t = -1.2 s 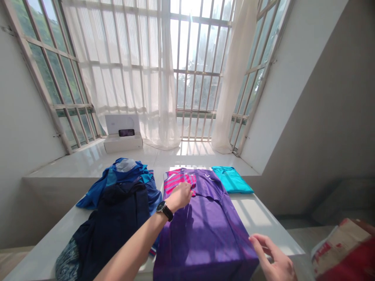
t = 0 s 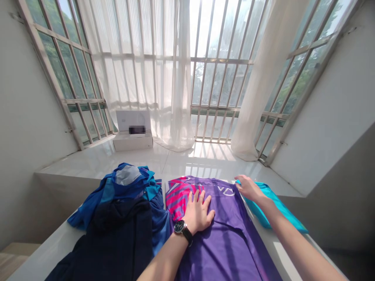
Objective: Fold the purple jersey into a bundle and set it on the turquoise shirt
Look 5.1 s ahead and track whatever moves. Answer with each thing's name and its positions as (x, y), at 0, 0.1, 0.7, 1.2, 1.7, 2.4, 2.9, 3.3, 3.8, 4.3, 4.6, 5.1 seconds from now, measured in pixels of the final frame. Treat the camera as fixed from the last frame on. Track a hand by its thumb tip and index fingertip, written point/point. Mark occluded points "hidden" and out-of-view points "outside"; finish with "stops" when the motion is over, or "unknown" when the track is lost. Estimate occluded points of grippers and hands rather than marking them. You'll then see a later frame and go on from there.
folded turquoise shirt: (273, 208) (273, 208) (273, 208) (279, 212) (285, 220) stops
left hand: (215, 209)/(211, 195) (216, 211)/(211, 196) (215, 209)/(209, 194) (217, 210)/(212, 195) (204, 196)/(203, 186) (209, 204)/(205, 191) (217, 203)/(214, 188) unknown
right hand: (237, 183)/(232, 181) (233, 186)/(228, 185) (239, 188)/(237, 191) (255, 197)/(255, 191) (242, 190)/(237, 191) (214, 192)/(211, 188) (220, 185)/(217, 185) (224, 189)/(221, 187) (241, 189)/(237, 191) (237, 187)/(231, 186) (222, 203)/(221, 193) (225, 202)/(226, 191)

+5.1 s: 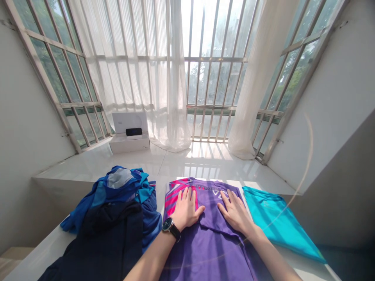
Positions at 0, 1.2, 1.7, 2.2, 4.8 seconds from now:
purple jersey with pink stripes: (211, 236) outside outside outside hidden
left hand: (203, 207)/(197, 191) (199, 252)/(204, 230) unknown

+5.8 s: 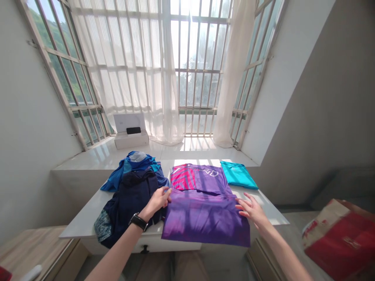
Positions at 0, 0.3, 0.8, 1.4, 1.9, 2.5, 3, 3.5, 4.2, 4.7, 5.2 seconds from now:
purple jersey with pink stripes: (204, 205) (201, 202) (201, 201) (203, 201) (203, 203) (206, 203) (204, 200) (203, 198) (202, 208) (197, 199) (195, 182)
left hand: (170, 188)/(171, 187) (167, 196)/(169, 190) (170, 209)/(174, 198) (170, 237)/(182, 214) (159, 240)/(176, 221) (169, 204)/(171, 210) (175, 180)/(174, 185) (175, 178)/(173, 182) (186, 213)/(185, 211) (193, 216)/(193, 201) (193, 196)/(192, 187)
right hand: (241, 196)/(240, 192) (225, 210)/(225, 199) (228, 211)/(227, 200) (241, 234)/(235, 216) (250, 243)/(239, 227) (263, 217)/(260, 213) (231, 184)/(230, 187) (230, 186)/(231, 188) unknown

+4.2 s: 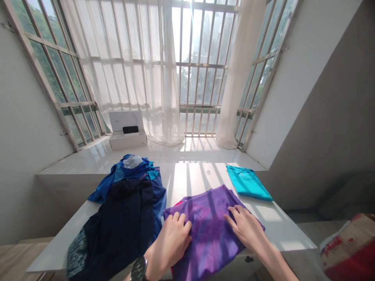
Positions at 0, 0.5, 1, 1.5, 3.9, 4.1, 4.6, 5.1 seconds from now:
purple jersey with pink stripes: (210, 228) (201, 213) (199, 192) (199, 193) (204, 212) (204, 207) (201, 204) (199, 208)
left hand: (190, 235)/(189, 231) (199, 238)/(197, 216) (198, 210)/(196, 198) (181, 213)/(184, 212) (176, 220)/(181, 218) (176, 221)/(181, 218) (170, 215)/(176, 213) (166, 222)/(174, 210)

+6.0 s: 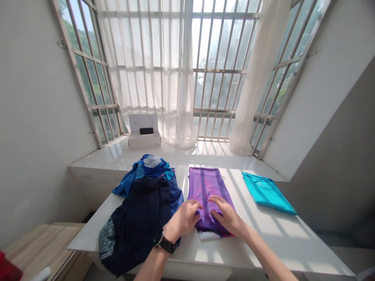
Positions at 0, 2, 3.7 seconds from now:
purple jersey with pink stripes: (210, 197) (213, 194) (220, 200)
left hand: (199, 216)/(205, 211) (197, 209)/(200, 207) (216, 216)/(211, 211)
right hand: (213, 209)/(208, 201) (204, 216)/(197, 212) (224, 235)/(220, 236)

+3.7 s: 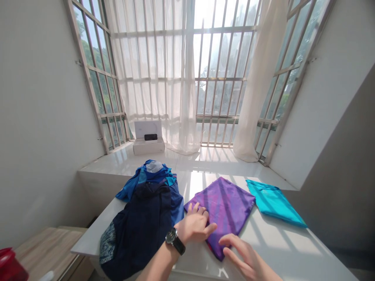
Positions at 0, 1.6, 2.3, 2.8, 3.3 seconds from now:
purple jersey with pink stripes: (221, 209) (223, 220) (208, 209) stops
left hand: (217, 226)/(212, 220) (224, 237)/(220, 215) (220, 256)/(220, 246) (219, 245)/(219, 239) (216, 231)/(217, 233)

